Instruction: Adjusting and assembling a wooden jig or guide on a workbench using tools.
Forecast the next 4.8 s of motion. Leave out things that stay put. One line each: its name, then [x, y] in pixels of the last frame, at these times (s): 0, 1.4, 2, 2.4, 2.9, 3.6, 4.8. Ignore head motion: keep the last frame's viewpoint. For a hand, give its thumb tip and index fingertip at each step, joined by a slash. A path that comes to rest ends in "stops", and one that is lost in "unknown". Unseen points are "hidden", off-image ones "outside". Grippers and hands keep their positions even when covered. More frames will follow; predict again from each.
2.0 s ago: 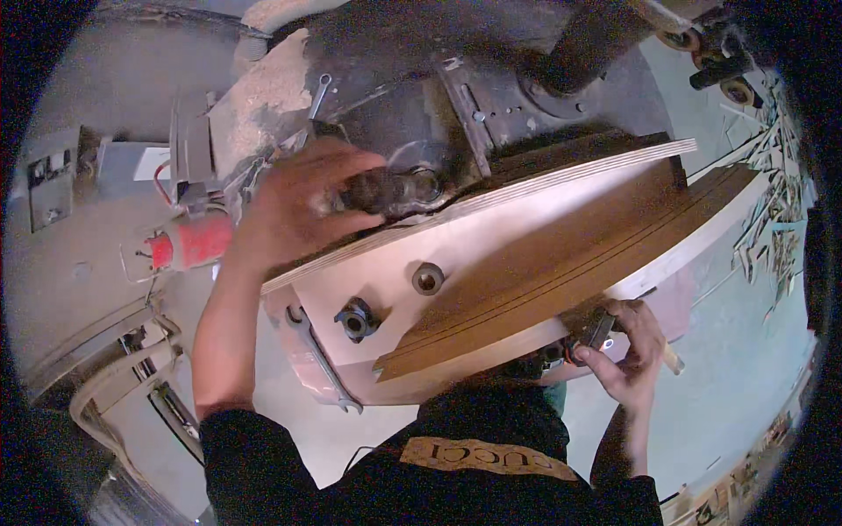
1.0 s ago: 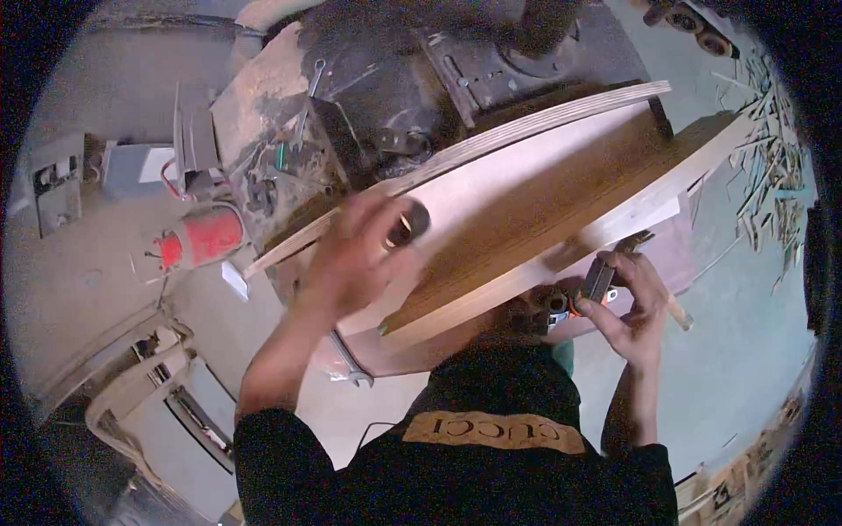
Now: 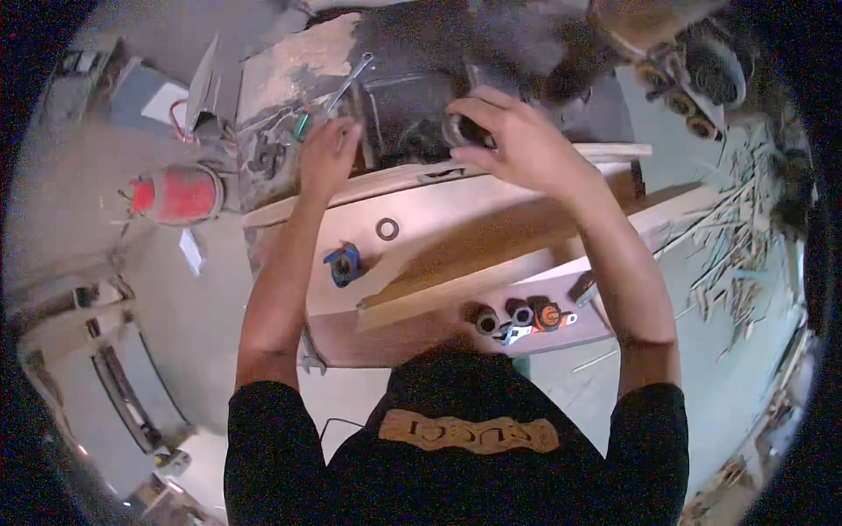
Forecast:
dark metal spacer sleeve: hidden [460, 214] [452, 216] [450, 208] [422, 115] [416, 123] [417, 124]
left hand: [364, 127]/[354, 122] [454, 224]/[464, 207] [447, 227]/[455, 208] [438, 220]/[451, 201] [426, 141]/[407, 110] [427, 141]/[417, 103] [423, 147]/[426, 119]
right hand: [476, 154]/[467, 109] [482, 216]/[480, 200] [476, 219]/[470, 205] [471, 218]/[468, 208] [442, 201]/[437, 188] [455, 203]/[449, 188] [469, 212]/[463, 196]

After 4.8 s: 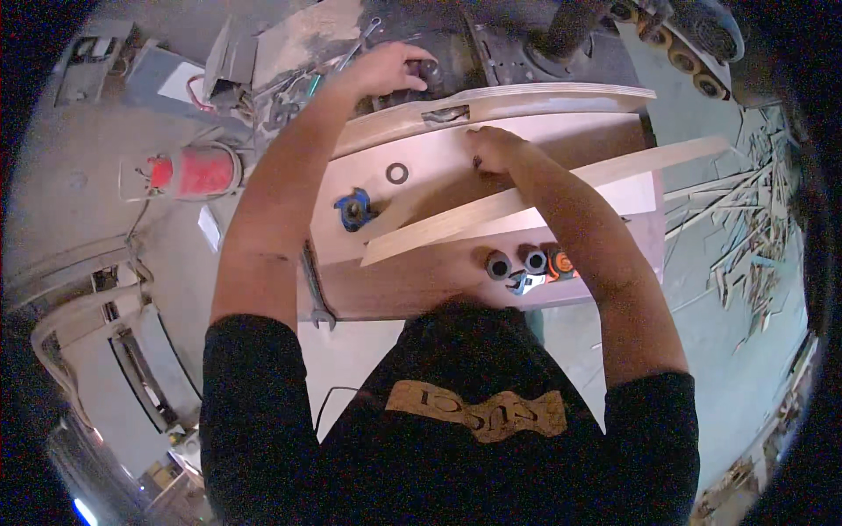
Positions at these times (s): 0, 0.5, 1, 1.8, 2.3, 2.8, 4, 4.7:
blue cutter head: [353, 209] [353, 209] [353, 209] [353, 209] [353, 209] [353, 209] [314, 137] [440, 85]
dark metal spacer sleeve: [422, 68] [378, 71] hidden hidden hidden hidden hidden hidden
left hand: [429, 89]/[431, 65] [413, 90]/[426, 68] [391, 85]/[390, 49] [425, 296]/[427, 283] [460, 294]/[448, 293] [500, 282]/[480, 248] [321, 173]/[310, 125] [416, 77]/[422, 47]
right hand: [481, 160]/[474, 145] [455, 156]/[448, 141] [478, 173]/[473, 160] [407, 194]/[414, 173] [587, 239]/[588, 205] [581, 267]/[581, 246] [584, 271]/[587, 259] [581, 299]/[588, 288]

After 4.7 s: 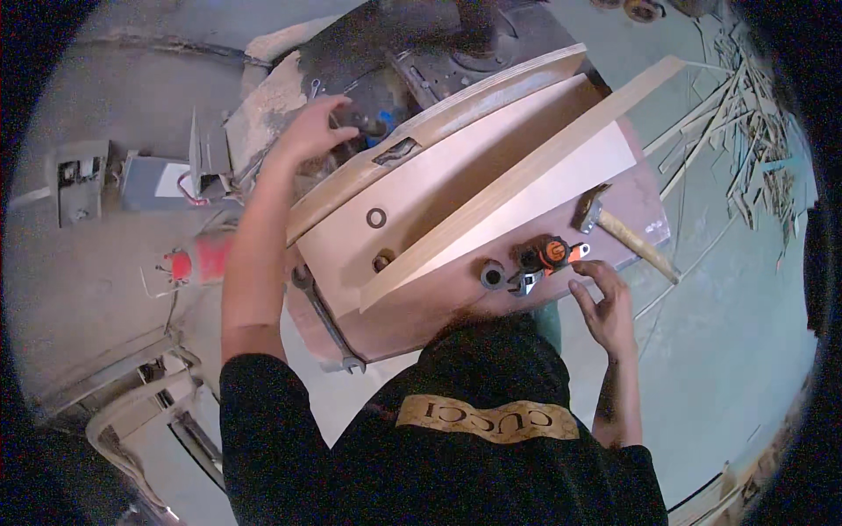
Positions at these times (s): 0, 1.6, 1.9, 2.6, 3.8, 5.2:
curved solid wood board: [526, 178] [526, 178] [526, 178] [526, 178] [504, 200] [580, 79]
plywood jig with curved fence: [414, 171] [423, 161] [435, 157] [416, 166] stops
left hand: [353, 128]/[349, 98] [287, 191]/[299, 194] [305, 189]/[302, 195] [314, 333]/[304, 336] [407, 261]/[425, 255] [484, 248]/[460, 204]
right hand: [575, 284]/[580, 270] [531, 83]/[527, 59] [548, 88]/[533, 59] [403, 94]/[371, 105] [578, 172]/[547, 139] [638, 94]/[632, 64]

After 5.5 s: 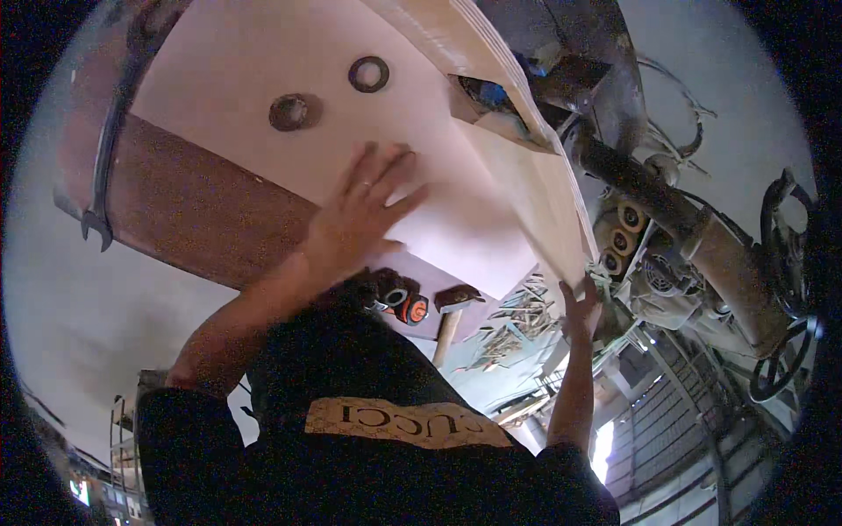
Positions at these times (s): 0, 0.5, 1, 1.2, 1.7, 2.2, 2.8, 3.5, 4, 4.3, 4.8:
curved solid wood board: [546, 204] [559, 206] [560, 217] [558, 214] [551, 197] [565, 195] [574, 206] [592, 229] [574, 205] [571, 203] [576, 198]
left hand: [401, 250]/[428, 183] [571, 193]/[470, 147] [564, 196]/[453, 130] [560, 194]/[450, 128] [569, 203]/[465, 138] [574, 203]/[462, 130] [575, 205]/[481, 140] unknown
right hand: [564, 286]/[582, 274] [566, 288]/[587, 279] [575, 287]/[598, 272] [577, 283]/[601, 267] [552, 230]/[603, 202] [592, 226]/[604, 204] [553, 232]/[597, 216] [554, 251]/[599, 233] [556, 253]/[599, 234] [562, 233]/[601, 215] [585, 227]/[610, 213]

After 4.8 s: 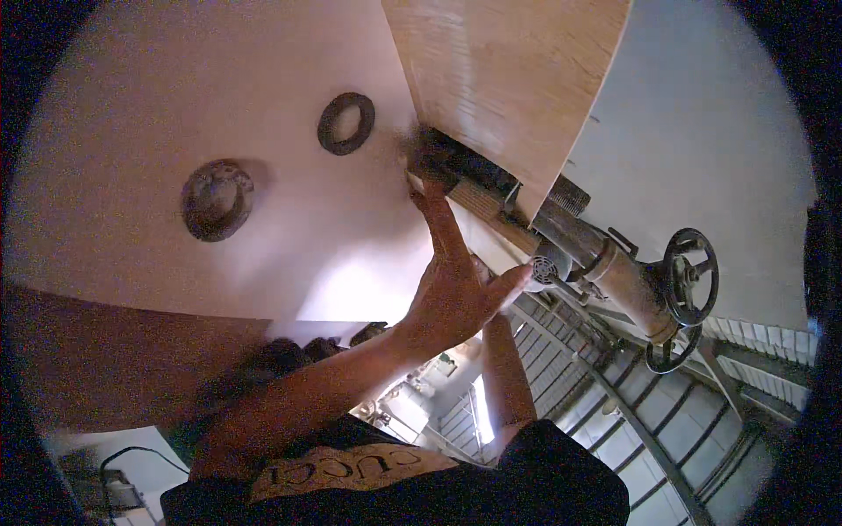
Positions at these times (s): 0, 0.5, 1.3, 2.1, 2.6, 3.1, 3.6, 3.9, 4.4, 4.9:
curved solid wood board: [493, 230] [492, 227] [490, 229] [487, 238] [461, 221] [447, 200] [398, 250] [369, 337] [311, 348] [321, 366]
left hand: [528, 274]/[423, 189] [517, 269]/[420, 190] [524, 284]/[441, 192] [461, 229]/[412, 130] [173, 516]/[129, 490] [189, 457]/[151, 423] [317, 459]/[337, 459] [276, 402]/[323, 361] [111, 430]/[74, 390] [116, 466]/[76, 394]
right hand: [503, 259]/[517, 236] [474, 252]/[521, 235] [482, 261]/[510, 239] [459, 229]/[499, 205] [462, 245]/[493, 234] [457, 249]/[481, 230] [430, 305]/[453, 283] [384, 341]/[406, 326] [357, 350]/[369, 326] [358, 378]/[395, 340]

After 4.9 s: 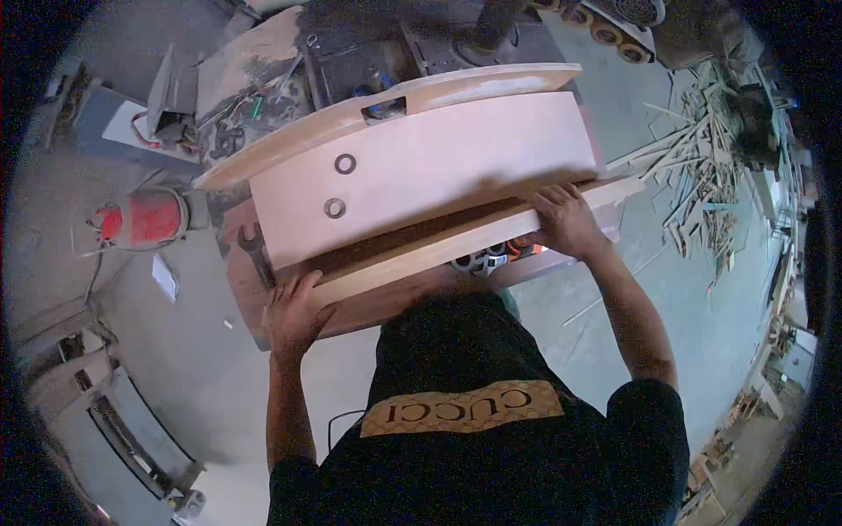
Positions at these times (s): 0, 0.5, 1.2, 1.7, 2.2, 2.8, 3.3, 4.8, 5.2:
curved solid wood board: [460, 242] [444, 253] [444, 253] [444, 253] [444, 253] [444, 253] [446, 250] [546, 112] [548, 90]
left hand: [336, 309]/[314, 273] [300, 224]/[275, 183] [303, 144]/[288, 125] [298, 151]/[284, 133] [296, 154]/[280, 141] [257, 194]/[219, 170] [312, 309]/[303, 301] [472, 199]/[457, 163] [463, 83]/[439, 123]
right hand: [526, 242]/[527, 194] [533, 180]/[531, 153] [475, 89]/[478, 52] [470, 99]/[483, 74] [466, 97]/[483, 75] [491, 144]/[480, 96] [512, 242]/[490, 215] [623, 127]/[615, 103] [620, 108]/[617, 86]

